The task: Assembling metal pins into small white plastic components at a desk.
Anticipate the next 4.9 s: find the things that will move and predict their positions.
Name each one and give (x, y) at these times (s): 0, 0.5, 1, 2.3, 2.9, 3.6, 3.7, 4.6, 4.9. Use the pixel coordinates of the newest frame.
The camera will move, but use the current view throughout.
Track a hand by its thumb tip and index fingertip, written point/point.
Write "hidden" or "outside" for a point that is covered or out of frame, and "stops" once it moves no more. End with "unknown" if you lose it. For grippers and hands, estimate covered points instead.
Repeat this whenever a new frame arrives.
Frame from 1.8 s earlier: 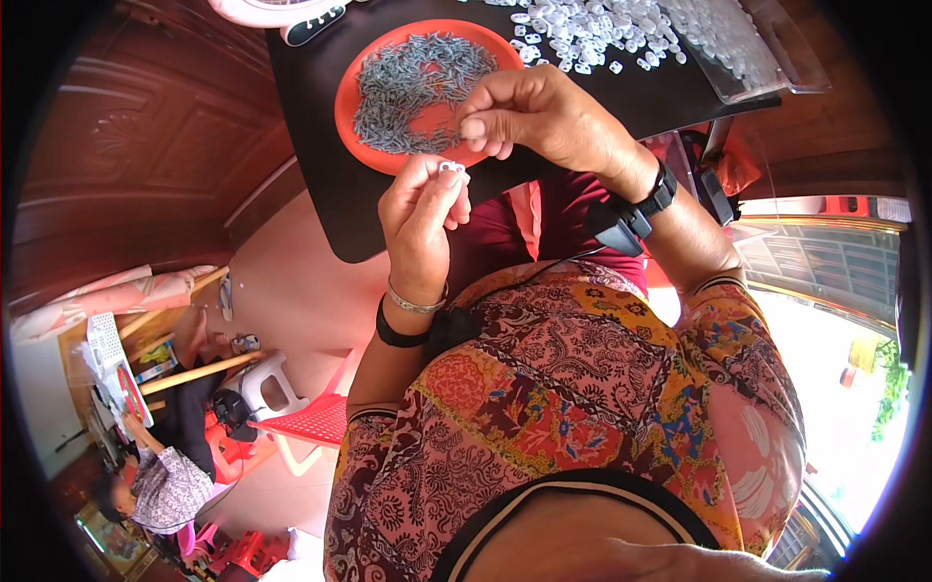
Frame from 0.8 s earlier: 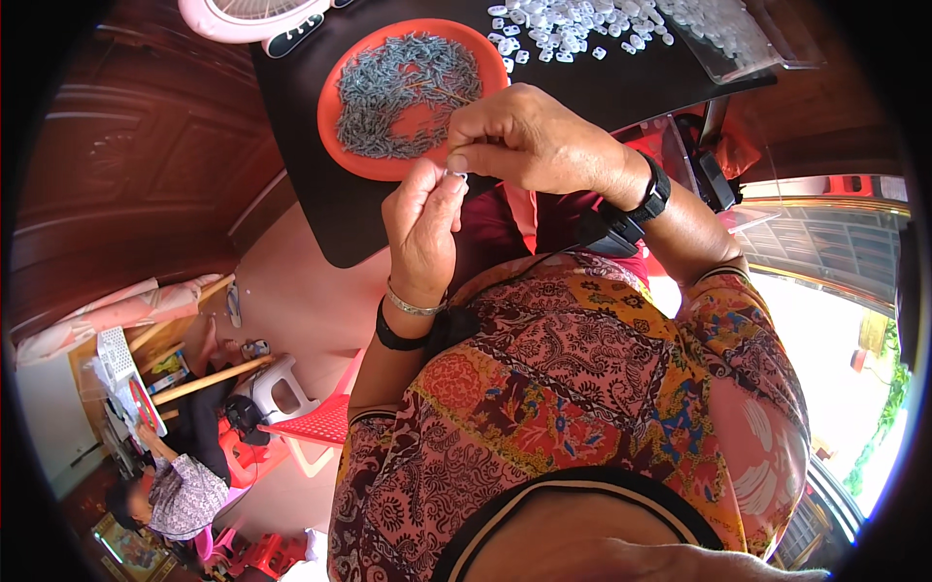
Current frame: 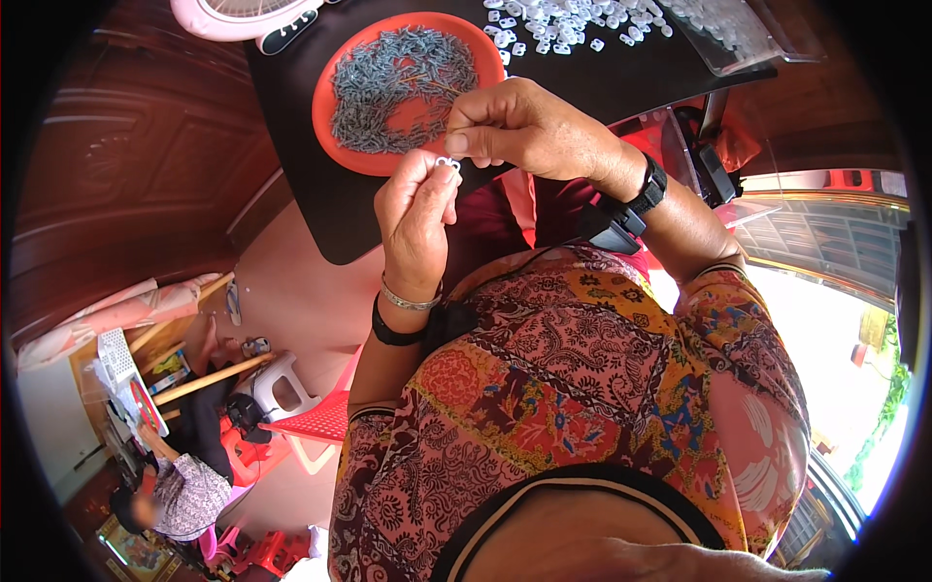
white plastic two-hole cap: hidden hidden hidden (459, 119) (454, 125) (451, 133) (450, 135) (457, 140) (451, 148)
left hand: (448, 166)/(451, 186) (448, 166)/(450, 189) (459, 176)/(459, 195) (456, 156)/(466, 175) (440, 158)/(452, 175) (444, 163)/(456, 177) (443, 164)/(454, 180) stops
right hand: (453, 146)/(460, 159) (454, 152)/(461, 157) (464, 160)/(468, 158) (472, 114)/(451, 109) (468, 113)/(457, 117) (465, 128)/(456, 125) (466, 131)/(457, 128) (470, 138)/(463, 137) (465, 142)/(457, 142)

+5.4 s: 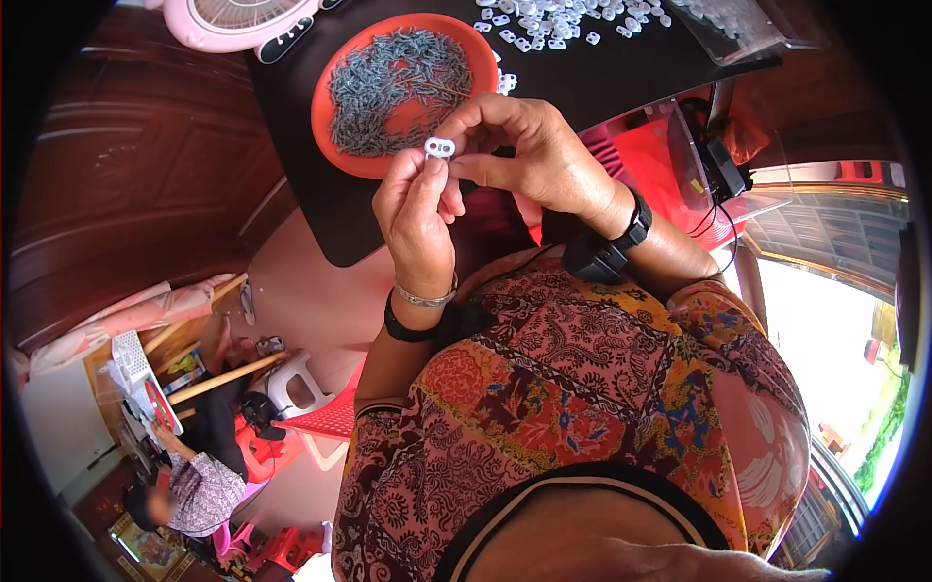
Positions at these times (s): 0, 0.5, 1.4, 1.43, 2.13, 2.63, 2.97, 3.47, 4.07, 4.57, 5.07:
white plastic two-hole piece: (438, 154) (451, 153) (403, 117) (406, 113) (328, 47) (320, 62) (335, 55) stops
white plastic two-hole cap: (440, 147) (450, 135) (403, 108) (404, 104) (340, 42) (337, 59) (350, 52) stops
wooden toothpick: (441, 87) (441, 87) hidden hidden hidden (358, 30) (365, 34) (369, 38) (370, 37) (362, 48) (371, 40)
left hand: (432, 155)/(445, 175) (448, 153)/(459, 171) (396, 119)/(410, 124) (399, 115)/(412, 121) (312, 49)/(335, 54) (305, 65)/(321, 78) (321, 58)/(338, 70) (329, 59)/(348, 70) stops
right hand: (457, 163)/(444, 145) (471, 136)/(456, 128) (414, 100)/(402, 97) (413, 98)/(401, 95) (443, 87)/(444, 75) (391, 33)/(383, 28) (400, 34)/(387, 30) (404, 41)/(392, 33) (405, 40)/(395, 31) (409, 55)/(386, 48) (401, 42)/(392, 32)

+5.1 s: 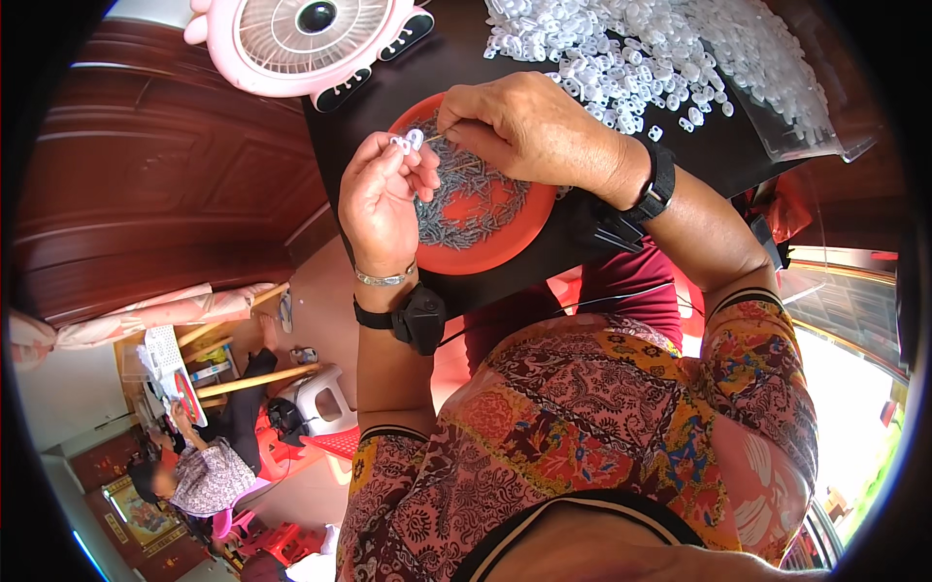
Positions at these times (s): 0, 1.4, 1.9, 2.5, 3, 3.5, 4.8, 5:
white plastic two-hole piece: (400, 144) (394, 146) (413, 143) (422, 144) (411, 144) hidden (425, 148) (425, 150)
white plastic two-hole cap: (414, 138) (409, 146) (426, 143) (455, 151) (455, 151) (455, 151) hidden hidden
wooden toothpick: (433, 138) (446, 141) (457, 149) hidden hidden hidden hidden hidden
left hand: (386, 147)/(407, 158) (383, 148)/(399, 162) (403, 145)/(422, 156) (418, 147)/(433, 159) (402, 145)/(421, 157) unknown
right hand: (463, 134)/(454, 121) (473, 132)/(465, 123) (480, 144)/(476, 136) (493, 207)/(486, 195) (483, 211)/(468, 201) (478, 213)/(464, 204) (440, 139)/(450, 141) (441, 144)/(456, 144)

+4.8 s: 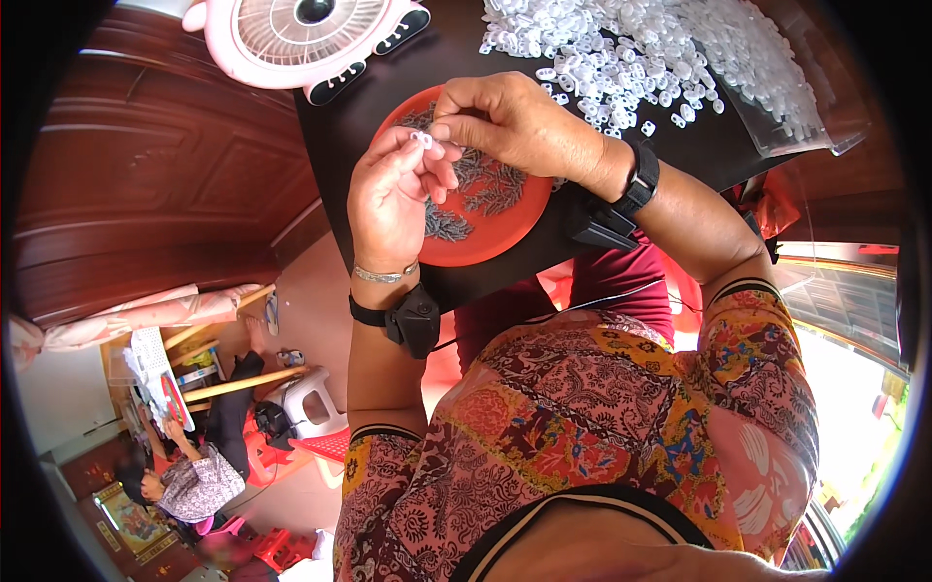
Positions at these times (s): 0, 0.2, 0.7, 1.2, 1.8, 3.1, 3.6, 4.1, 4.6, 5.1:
white plastic two-hole piece: (421, 138) (421, 141) (406, 139) (387, 135) (384, 136) (396, 134) (414, 136) (429, 150) stops
left hand: (407, 138)/(431, 150) (404, 141)/(427, 154) (390, 140)/(409, 146) (374, 137)/(396, 147) (370, 140)/(393, 146) (381, 140)/(404, 144) (403, 139)/(424, 149) (421, 153)/(430, 172) (427, 155)/(429, 177) (431, 156)/(427, 182)
right hand: (437, 129)/(445, 132) (437, 135)/(452, 136) (446, 150)/(449, 145) (468, 193)/(461, 184) (469, 198)/(461, 187) (445, 146)/(448, 143) (440, 132)/(442, 130) (444, 139)/(444, 133) (447, 134)/(452, 133) (445, 137)/(453, 134)

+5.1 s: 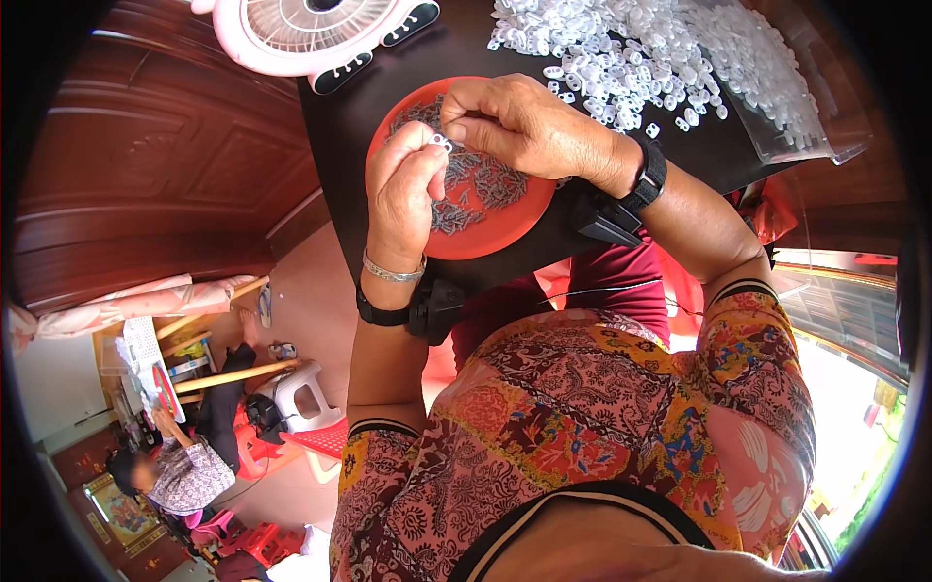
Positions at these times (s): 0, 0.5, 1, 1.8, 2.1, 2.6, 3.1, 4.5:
white plastic two-hole piece: (443, 143) (445, 144) (431, 141) (452, 155) (427, 134) (411, 129) (413, 128) (439, 136)
white plastic two-hole cap: hidden hidden (462, 142) (462, 142) (462, 142) (459, 141) (438, 131) (439, 126)
left hand: (439, 147)/(434, 173) (441, 149)/(437, 175) (423, 142)/(430, 168) (448, 153)/(446, 177) (420, 138)/(427, 159) (405, 135)/(420, 148) (403, 133)/(421, 145) (435, 140)/(445, 153)
right hand: (454, 129)/(462, 127) (452, 133)/(462, 130) (451, 126)/(458, 129) (457, 146)/(471, 141) (461, 101)/(469, 108) (470, 141)/(467, 130) (450, 130)/(443, 126) (448, 121)/(435, 116)

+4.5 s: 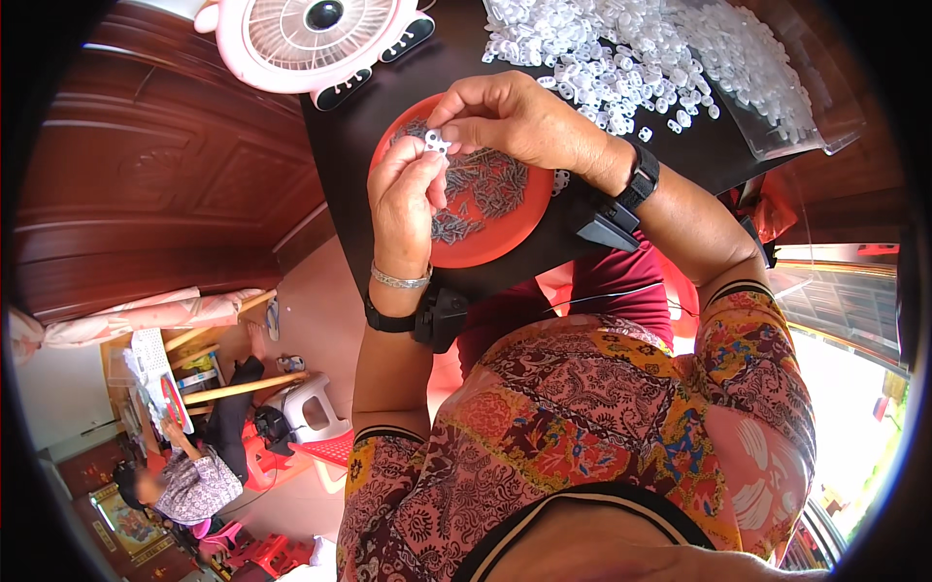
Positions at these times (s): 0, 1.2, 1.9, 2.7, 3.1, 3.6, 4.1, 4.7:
left hand: (433, 153)/(443, 165) (423, 144)/(446, 154) (422, 147)/(451, 158) (422, 144)/(449, 158) (408, 145)/(438, 153) (416, 141)/(444, 153) (420, 139)/(447, 149) (407, 137)/(429, 149)
right hand: (445, 134)/(432, 129) (447, 169)/(433, 140) (444, 170)/(436, 147) (448, 161)/(441, 138) unknown

